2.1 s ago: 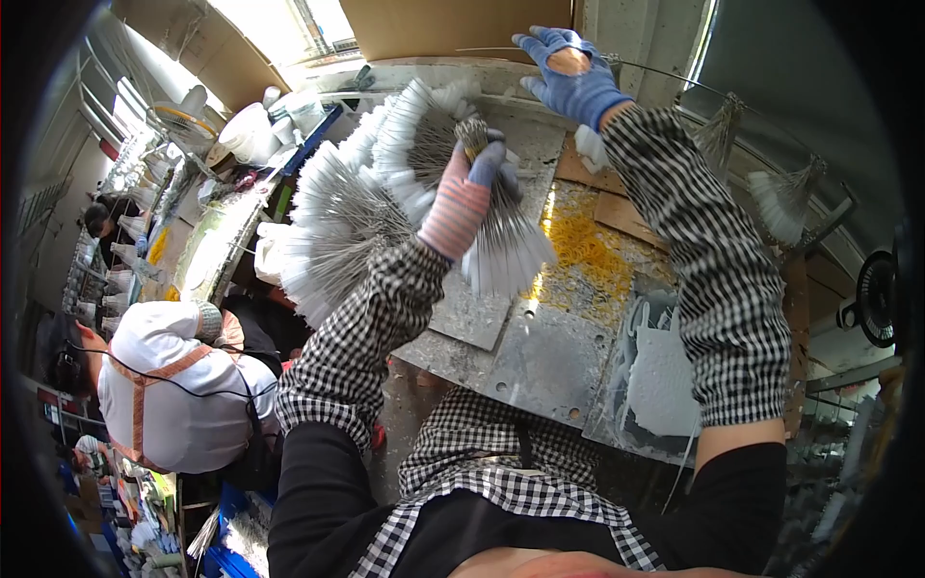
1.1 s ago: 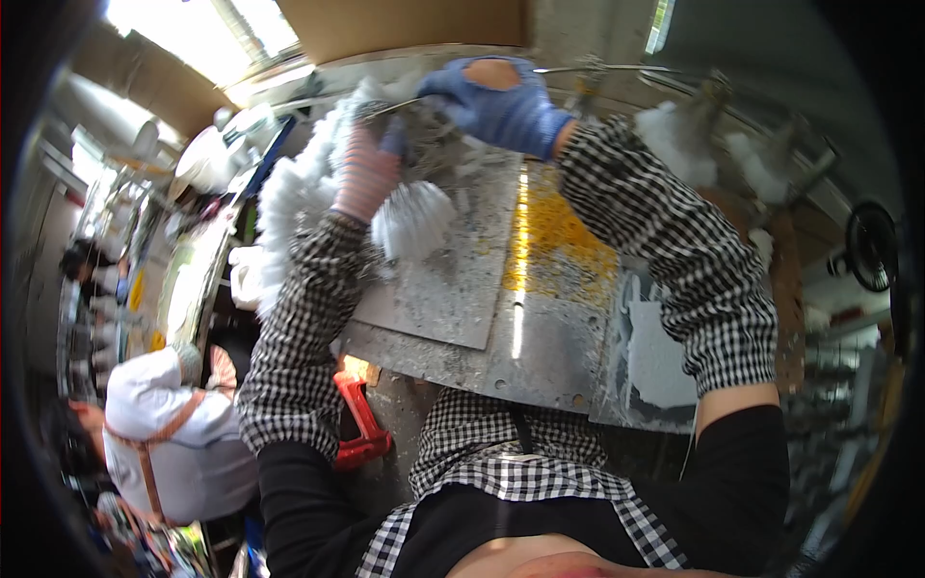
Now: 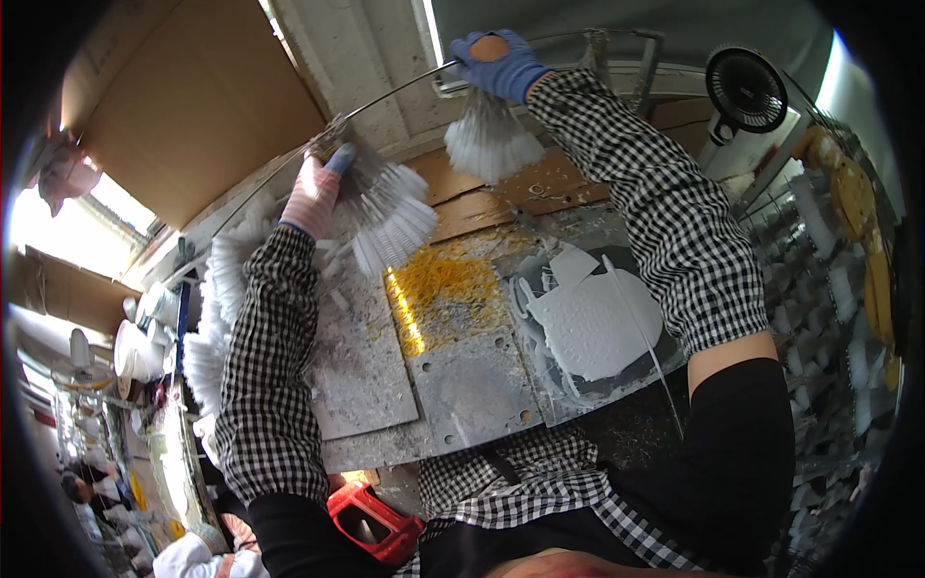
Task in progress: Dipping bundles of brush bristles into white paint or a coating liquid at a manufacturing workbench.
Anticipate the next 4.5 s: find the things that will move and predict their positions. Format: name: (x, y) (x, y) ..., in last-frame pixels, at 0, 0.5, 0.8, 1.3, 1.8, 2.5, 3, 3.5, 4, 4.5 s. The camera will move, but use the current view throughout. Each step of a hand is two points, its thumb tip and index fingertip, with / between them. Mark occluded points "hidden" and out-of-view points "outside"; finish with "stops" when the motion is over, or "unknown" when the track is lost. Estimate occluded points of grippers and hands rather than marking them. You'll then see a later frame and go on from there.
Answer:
bundle of white wire-handled brushes: (370, 199) (412, 150) (448, 128) (498, 126) (481, 129) stops
bundle of white wire-handled brushes: (488, 127) (582, 105) (586, 106) (595, 105) (589, 115) (581, 129) stops
bundle of white wire-handled brushes: hidden hidden hidden hidden hidden (296, 465) (295, 453) (300, 437) (309, 440) (351, 515)
long thin metal rod: (419, 78) (476, 46) (496, 38) (430, 59) (344, 94) stops
left hand: (354, 147)/(346, 146) (401, 99)/(396, 93) (423, 73)/(430, 69) (514, 77)/(470, 64) (327, 405)/(283, 376) (311, 438)/(304, 425) (312, 430)/(303, 416) (310, 410)/(307, 411) (321, 415)/(321, 417) (364, 497)/(347, 487)
right hand: (460, 72)/(463, 54) (534, 47)/(531, 36) (558, 38)/(557, 33) (583, 39)/(578, 24) (501, 97)/(486, 69) (285, 422)/(283, 424) (289, 405)/(281, 399) (290, 390)/(283, 387) (290, 376)/(279, 371) (291, 363)/(286, 364)

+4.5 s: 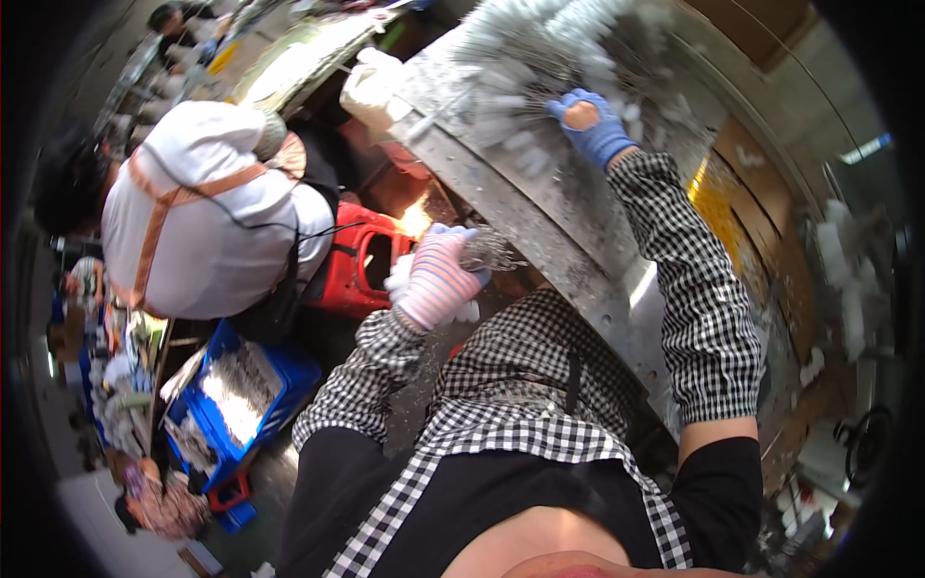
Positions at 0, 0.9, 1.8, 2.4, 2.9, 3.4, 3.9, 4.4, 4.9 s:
bundle of white wire-handled brushes: (451, 267) (686, 283) (659, 340) (699, 304) (685, 314) (663, 328) (658, 318) hidden hidden
left hand: (488, 271)/(486, 245) (679, 338)/(685, 328) (711, 333)/(730, 308) (722, 293)/(745, 293) (715, 312)/(735, 324) (706, 335)/(721, 338) (675, 311)/(687, 320) (684, 343)/(704, 347) (684, 336)/(702, 344)
right hand: (564, 114)/(557, 110) (696, 295)/(726, 252) (633, 292)/(674, 221) (653, 296)/(672, 270) (691, 286)/(690, 266) (688, 292)/(696, 276) (630, 303)/(644, 285) (628, 288)/(642, 269) (641, 286)/(665, 273)

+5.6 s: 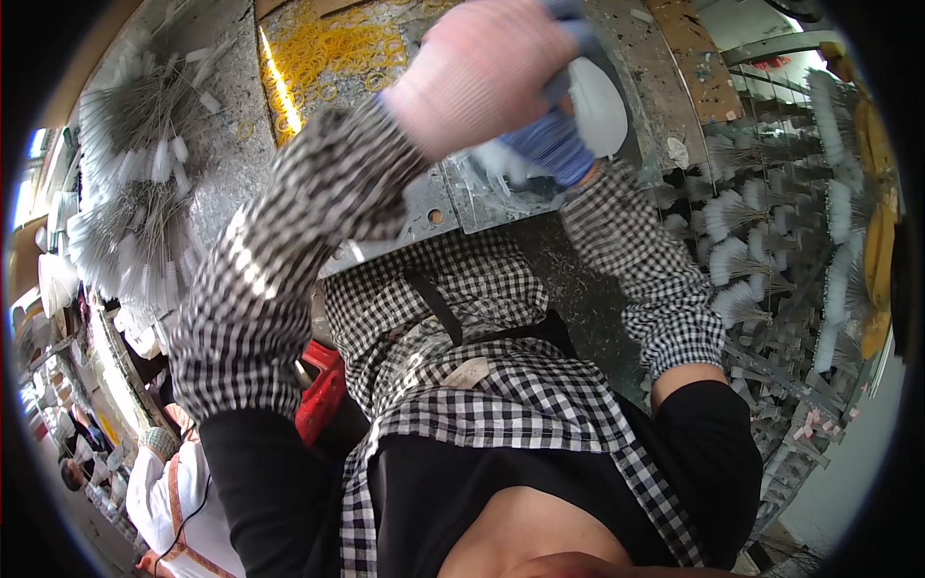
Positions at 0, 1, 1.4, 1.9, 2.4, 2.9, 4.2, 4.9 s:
bundle of white wire-handled brushes: (513, 152) (512, 116) (508, 121) (482, 110) (477, 112) (484, 110) (244, 133) (281, 167)
left hand: (557, 67)/(582, 47) (591, 55)/(611, 42) (579, 66)/(599, 51) (552, 44)/(571, 26) (537, 45)/(552, 27) (563, 43)/(582, 25) (269, 120)/(266, 99) (313, 91)/(318, 92)
right hand: (470, 117)/(470, 85) (513, 93)/(519, 61) (499, 88)/(505, 56) (475, 65)/(478, 38) (490, 46)/(474, 42) (505, 90)/(508, 57) (305, 67)/(303, 57) (310, 79)/outside

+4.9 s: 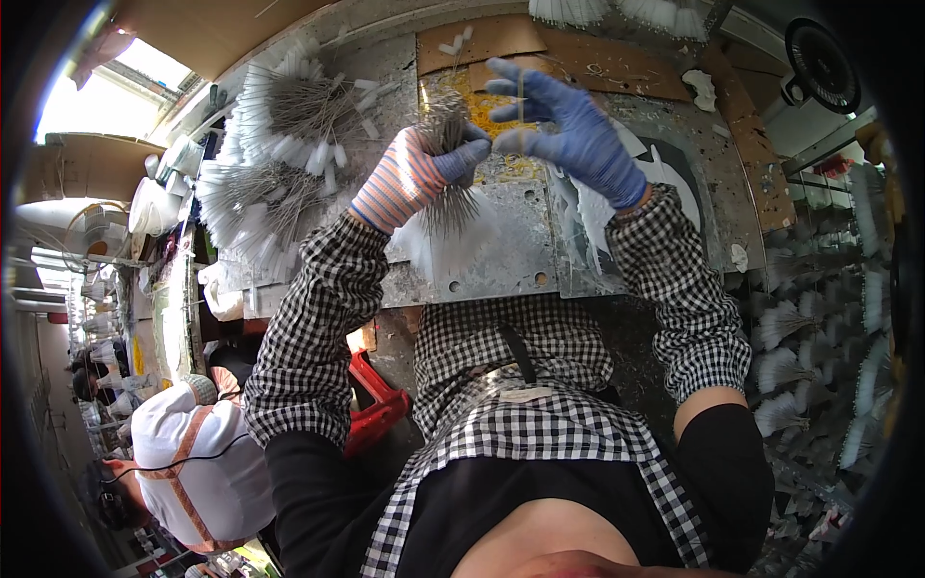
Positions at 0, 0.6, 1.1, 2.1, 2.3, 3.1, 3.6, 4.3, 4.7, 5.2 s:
bundle of white wire-handled brushes: (448, 195) (487, 233) (488, 197) (471, 213) (469, 215) (500, 170) (588, 168) (637, 184) (636, 181) (575, 159)
yellow rubber band: hidden hidden (409, 162) hidden hidden (477, 105) hidden hidden hidden hidden
left hand: (489, 150)/(485, 152) (516, 202)/(519, 180) (458, 165)/(490, 168) (503, 252)/(484, 226) (438, 241)/(459, 215) (513, 135)/(518, 130) (639, 124)/(644, 83) (645, 168)/(662, 161) (647, 170)/(664, 152) (614, 71)/(610, 61)
right hand: (497, 142)/(494, 68) (475, 194)/(441, 135) (505, 260)/(510, 228) (604, 488)/(580, 439) (603, 425)/(582, 389) (534, 222)/(549, 190) (608, 166)/(615, 150) (612, 195)/(613, 178) (618, 194)/(621, 175) (617, 166)/(617, 147)

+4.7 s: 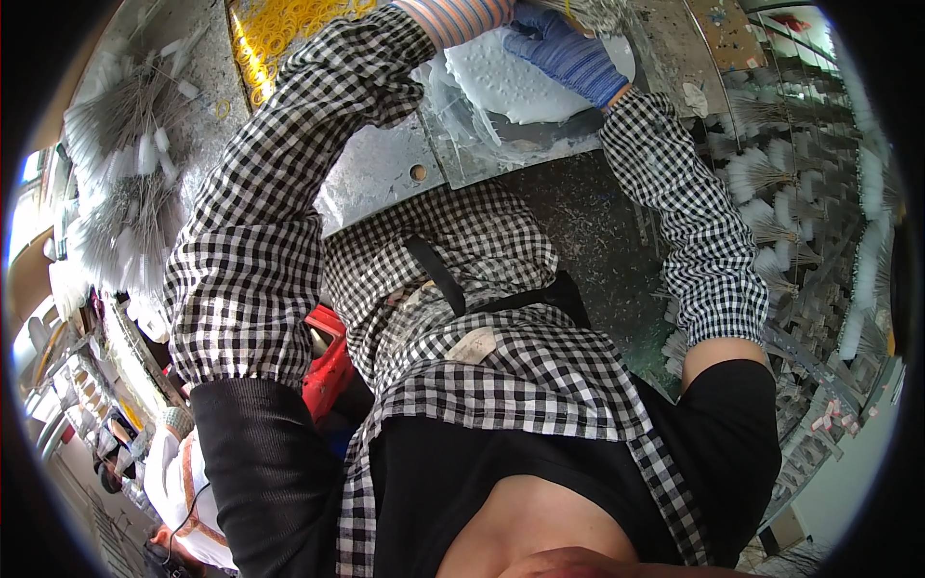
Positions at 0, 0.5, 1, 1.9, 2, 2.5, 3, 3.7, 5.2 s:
bundle of white wire-handled brushes: (528, 17) (422, 10) (426, 13) (519, 25) (510, 23) (251, 116) (299, 147) (264, 150) (486, 16)
yellow rubber band: hidden hidden hidden (546, 15) (537, 16) hidden hidden hidden (514, 10)
left hand: (541, 0)/outside outside outside (529, 13)/outside (517, 14)/outside (225, 150)/(259, 105) (308, 186)/(322, 161) (263, 194)/(266, 169) (505, 14)/outside
right hand: (507, 40)/(506, 15) (485, 0)/outside outside (505, 41)/(508, 16) (491, 39)/(489, 16) (739, 397)/(746, 305) (726, 315)/(689, 209) (582, 222)/(515, 124) (486, 51)/(486, 22)

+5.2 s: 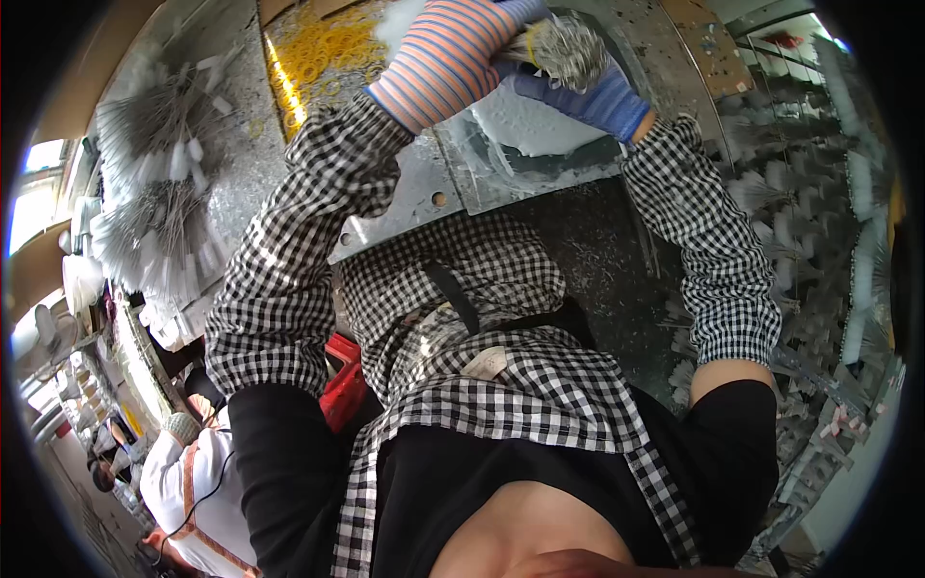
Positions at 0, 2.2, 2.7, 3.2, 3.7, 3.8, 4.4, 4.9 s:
bundle of white wire-handled brushes: (506, 51) (340, 167) (356, 142) (431, 68) (566, 62) (548, 68) (538, 51) (320, 163)
yellow rubber band: (530, 46) (280, 159) (285, 73) (452, 43) (597, 58) (579, 60) (566, 41) hidden
left hand: (523, 50)/(545, 14) (255, 172)/(289, 145) (334, 102)/(326, 66) outside (579, 49)/(614, 32) (549, 56)/(581, 41) (544, 51)/(570, 16) (342, 188)/(329, 158)
right hand: (505, 83)/(505, 54) (521, 112)/(527, 105) (420, 153)/(428, 126) (466, 104)/(471, 61) (544, 81)/(533, 57) (512, 84)/(502, 58) (505, 77)/(515, 62) (564, 185)/(571, 169)

